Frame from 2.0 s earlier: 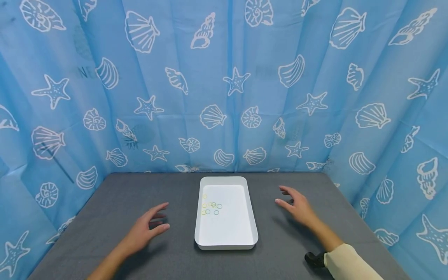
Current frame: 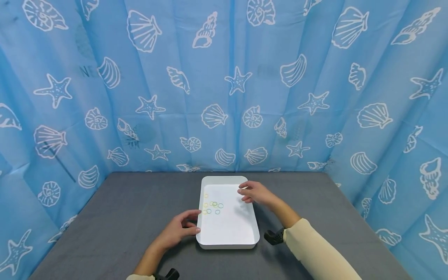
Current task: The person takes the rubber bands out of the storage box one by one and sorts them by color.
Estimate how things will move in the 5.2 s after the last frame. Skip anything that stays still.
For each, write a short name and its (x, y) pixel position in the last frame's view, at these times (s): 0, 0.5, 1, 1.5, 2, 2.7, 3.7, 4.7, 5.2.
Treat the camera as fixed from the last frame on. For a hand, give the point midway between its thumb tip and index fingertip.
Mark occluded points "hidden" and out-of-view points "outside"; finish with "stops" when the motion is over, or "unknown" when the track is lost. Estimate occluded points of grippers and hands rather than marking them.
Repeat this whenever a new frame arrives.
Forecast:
green rubber band: (221, 205) (221, 205) (221, 205) (221, 205) (220, 205) (220, 206) (231, 195) (254, 193) (261, 197)
right hand: (243, 190) (231, 193) (225, 199) (226, 205) (226, 206) (227, 208) (236, 196) (259, 192) (265, 195)

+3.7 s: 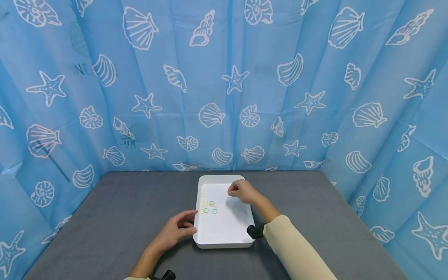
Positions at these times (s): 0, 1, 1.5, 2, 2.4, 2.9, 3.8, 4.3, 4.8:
green rubber band: (228, 194) (252, 192) (258, 196) stops
right hand: (233, 195) (256, 191) (263, 194) (263, 194) (263, 192) (263, 190) (245, 184) (232, 187) (222, 194)

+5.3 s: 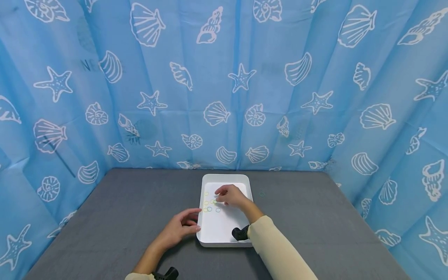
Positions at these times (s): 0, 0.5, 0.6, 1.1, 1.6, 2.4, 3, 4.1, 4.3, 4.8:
green rubber band: (215, 201) (215, 201) (215, 201) (214, 202) (215, 202) (218, 197) (224, 190) (253, 193) (259, 194) (267, 196)
right hand: (220, 198) (219, 200) (220, 201) (220, 202) (219, 201) (223, 195) (229, 189) (258, 191) (263, 192) (272, 195)

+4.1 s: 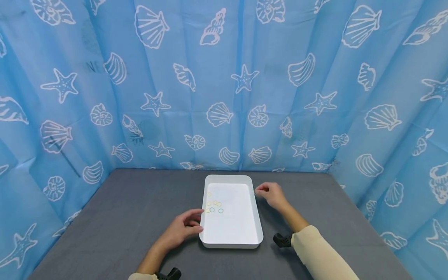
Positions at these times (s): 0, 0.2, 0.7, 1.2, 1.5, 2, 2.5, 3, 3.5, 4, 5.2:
green rubber band: (255, 194) (262, 195) (270, 197) stops
right hand: (261, 192) (266, 193) (275, 196) (276, 195) (275, 194) (275, 194) (271, 184) (260, 178) (248, 182) (233, 191) (225, 210)

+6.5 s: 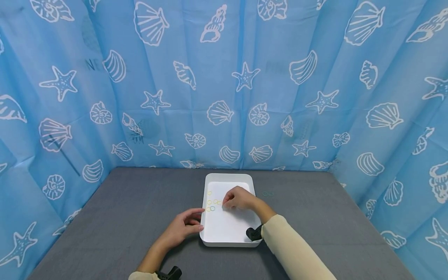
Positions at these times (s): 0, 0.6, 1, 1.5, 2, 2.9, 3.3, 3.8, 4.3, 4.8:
green rubber band: (223, 207) (232, 198) (245, 193) (259, 192) (269, 193) (276, 194) stops
right hand: (229, 206) (237, 196) (250, 192) (264, 189) (274, 190) (281, 193) (281, 193) (281, 192) (281, 190) (271, 181)

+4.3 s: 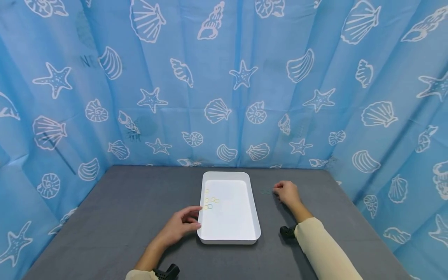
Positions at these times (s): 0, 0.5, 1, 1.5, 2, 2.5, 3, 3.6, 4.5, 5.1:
yellow rubber band: (217, 201) (217, 201) (217, 201) (217, 201) (217, 201) (217, 201) (217, 201) (220, 200) (234, 185) (251, 186)
right hand: (278, 189) (268, 181) (249, 173) (232, 182) (222, 197) (222, 201) (222, 202) (225, 200) (239, 183) (255, 185)

